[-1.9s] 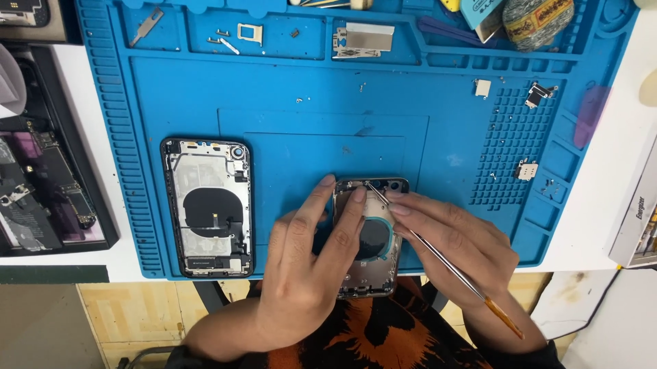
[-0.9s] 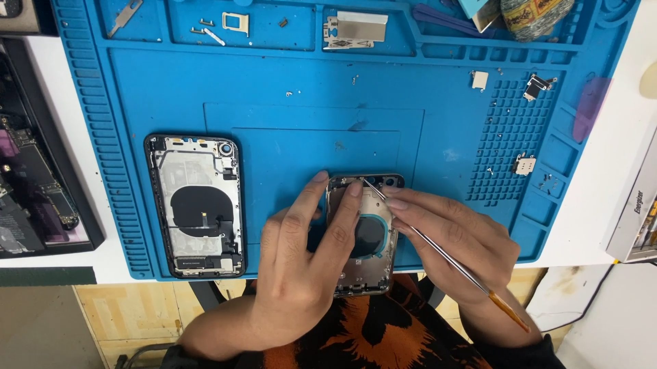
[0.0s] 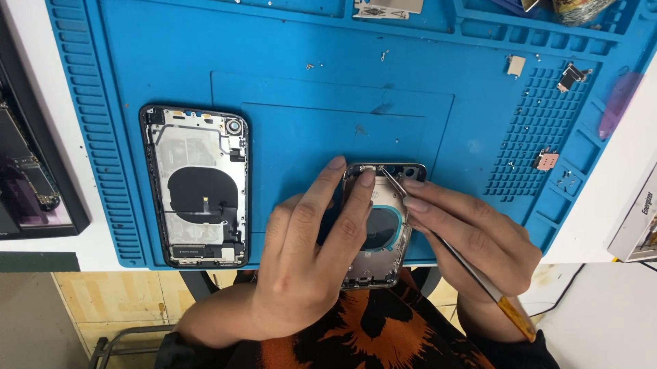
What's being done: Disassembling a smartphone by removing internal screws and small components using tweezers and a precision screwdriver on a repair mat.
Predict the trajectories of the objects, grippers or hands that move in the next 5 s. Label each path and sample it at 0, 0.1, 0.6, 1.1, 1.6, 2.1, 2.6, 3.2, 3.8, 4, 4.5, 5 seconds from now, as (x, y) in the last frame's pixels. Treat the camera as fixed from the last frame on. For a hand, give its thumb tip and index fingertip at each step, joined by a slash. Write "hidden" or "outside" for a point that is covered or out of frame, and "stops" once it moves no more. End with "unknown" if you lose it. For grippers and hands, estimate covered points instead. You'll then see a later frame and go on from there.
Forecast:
metal tweezers with orange taped end: (460, 259) (460, 260) (458, 259) (509, 231) (512, 216) (450, 260) (444, 256) (442, 258) (443, 257) (443, 257) (450, 256) (522, 269)
left hand: (369, 199)/(371, 174) (369, 202)/(371, 176) (366, 199)/(369, 175) (368, 202)/(370, 177) (365, 201)/(365, 177) (367, 200)/(366, 173) (366, 200)/(367, 173) (368, 201)/(367, 173) (368, 194)/(366, 172) (372, 194)/(367, 171) (370, 196)/(367, 171) (381, 228)/(359, 211)
right hand: (407, 217)/(413, 204) (404, 217)/(412, 205) (404, 217)/(413, 205) (440, 211)/(440, 193) (447, 201)/(444, 182) (406, 222)/(408, 206) (398, 218)/(404, 205) (400, 222)/(402, 201) (401, 222)/(402, 199) (397, 221)/(404, 198) (405, 220)/(407, 199) (463, 249)/(458, 233)

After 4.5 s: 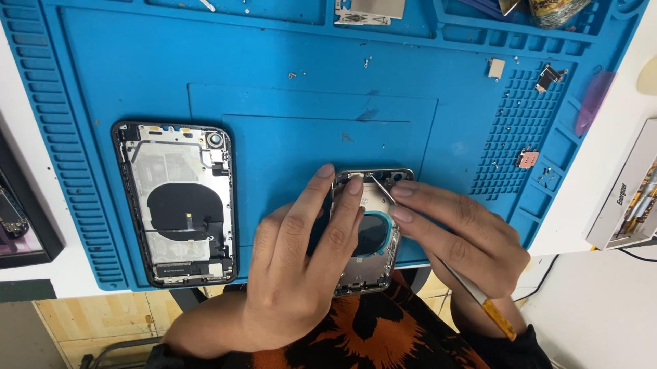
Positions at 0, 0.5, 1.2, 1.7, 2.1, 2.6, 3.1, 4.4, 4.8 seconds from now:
metal tweezers with orange taped end: (443, 262) (515, 273) (500, 271) (512, 283) (527, 333) (523, 327) (511, 315) (500, 191) (499, 190)
silver phone housing with blue ring: (365, 232) (368, 247) (379, 259) (379, 259) (379, 259) (379, 259) (379, 259) (370, 228) (368, 228)
left hand: (361, 205)/(357, 180) (374, 239)/(352, 225) (375, 241)/(375, 240) (381, 266)/(385, 263) (393, 347)/(392, 337) (397, 342)/(397, 337) (392, 336)/(391, 329) (358, 203)/(367, 179) (359, 203)/(365, 181)
right hand: (397, 227)/(399, 208) (456, 255)/(451, 239) (439, 259)/(427, 238) (452, 275)/(438, 250) (473, 334)/(454, 321) (475, 330)/(455, 314) (463, 317)/(453, 304) (429, 185)/(420, 166) (430, 184)/(421, 170)

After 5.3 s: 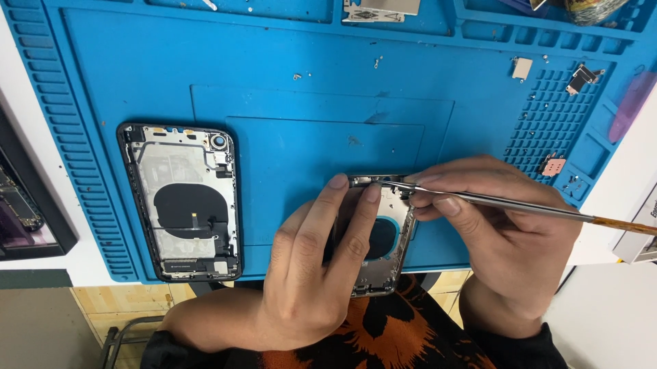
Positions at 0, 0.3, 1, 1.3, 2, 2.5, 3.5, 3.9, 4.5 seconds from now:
metal tweezers with orange taped end: (519, 206) (521, 205) (523, 207) (524, 208) (526, 210) (527, 208) (614, 247) hidden outside
left hand: (356, 213)/(371, 186) (360, 213)/(374, 187) (361, 213)/(373, 187) (364, 208)/(374, 185) (362, 214)/(376, 187) (362, 216)/(376, 188) (357, 295)/(367, 288) (377, 304)/(387, 295) (417, 318)/(433, 311)
right hand: (440, 194)/(430, 177) (441, 192)/(431, 176) (439, 193)/(429, 177) (440, 194)/(432, 175) (442, 196)/(434, 177) (446, 196)/(435, 177) (493, 212)/(489, 165) unknown

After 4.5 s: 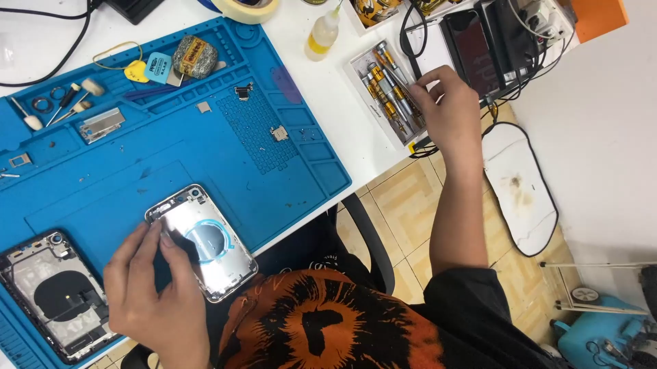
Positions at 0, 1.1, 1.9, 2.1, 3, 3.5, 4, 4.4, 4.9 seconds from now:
worn orange precision screwdriver: hidden hidden hidden hidden (44, 112) (63, 122) (73, 116) (149, 214) (173, 219)
left hand: (162, 236)/(156, 225) (163, 234)/(161, 222) (149, 240)/(142, 227) (132, 260)/(124, 243) (128, 271)/(110, 257) (126, 277)/(103, 265) (111, 289)/(76, 275) (116, 289)/(72, 267) (108, 291)/(77, 281)
right hand: (415, 88)/(420, 93) (390, 99)/(395, 88) (392, 113)/(387, 99) (391, 100)/(394, 94) (52, 135)/(31, 111) (63, 137)/(54, 118) (64, 134)/(68, 105) (145, 227)/(151, 188) (166, 237)/(184, 196)

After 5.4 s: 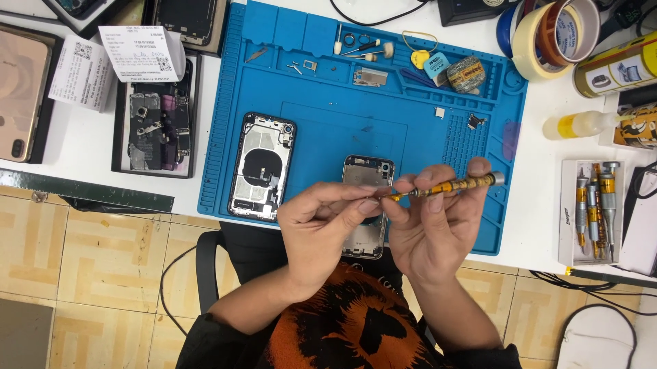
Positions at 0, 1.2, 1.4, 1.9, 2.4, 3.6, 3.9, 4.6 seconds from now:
worn orange precision screwdriver: (441, 189) (428, 317) (425, 313) (427, 305) (422, 300) (419, 353) (422, 343) (444, 317)
left hand: (372, 207)/(367, 191) (369, 241)/(380, 242) (366, 231)/(376, 235) (366, 224)/(379, 229) (364, 226)/(376, 230) (350, 256)/(363, 263) (350, 255)/(362, 259) (351, 245)/(364, 249)
right hand: (432, 199)/(467, 171) (451, 330)/(417, 309) (452, 335)/(414, 305) (448, 332)/(410, 296) (425, 326)/(434, 326) outside (362, 324)/outside (510, 355)/(442, 308)

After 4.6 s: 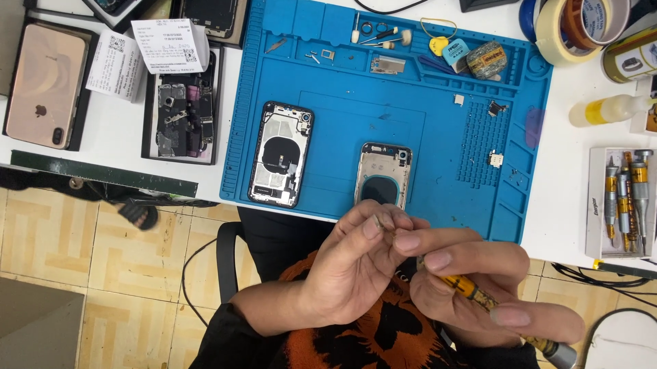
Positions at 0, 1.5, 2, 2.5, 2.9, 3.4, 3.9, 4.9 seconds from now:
worn orange precision screwdriver: (468, 289) (650, 191) hidden hidden hidden hidden hidden hidden
silver and yellow precision screwdriver: (624, 203) hidden outside (570, 218) (462, 237) (476, 268) (472, 272) (470, 267)
left hand: (374, 223)/(387, 228) (396, 218)/(401, 222) (361, 209)/(367, 213) (372, 228)/(378, 230) (390, 250)/(392, 248) (402, 251)/(404, 250) (396, 248)/(396, 246) (397, 248)/(398, 247)
right hand: (536, 326)/(466, 280) (627, 218)/(645, 204) (650, 208)/(648, 204) unknown

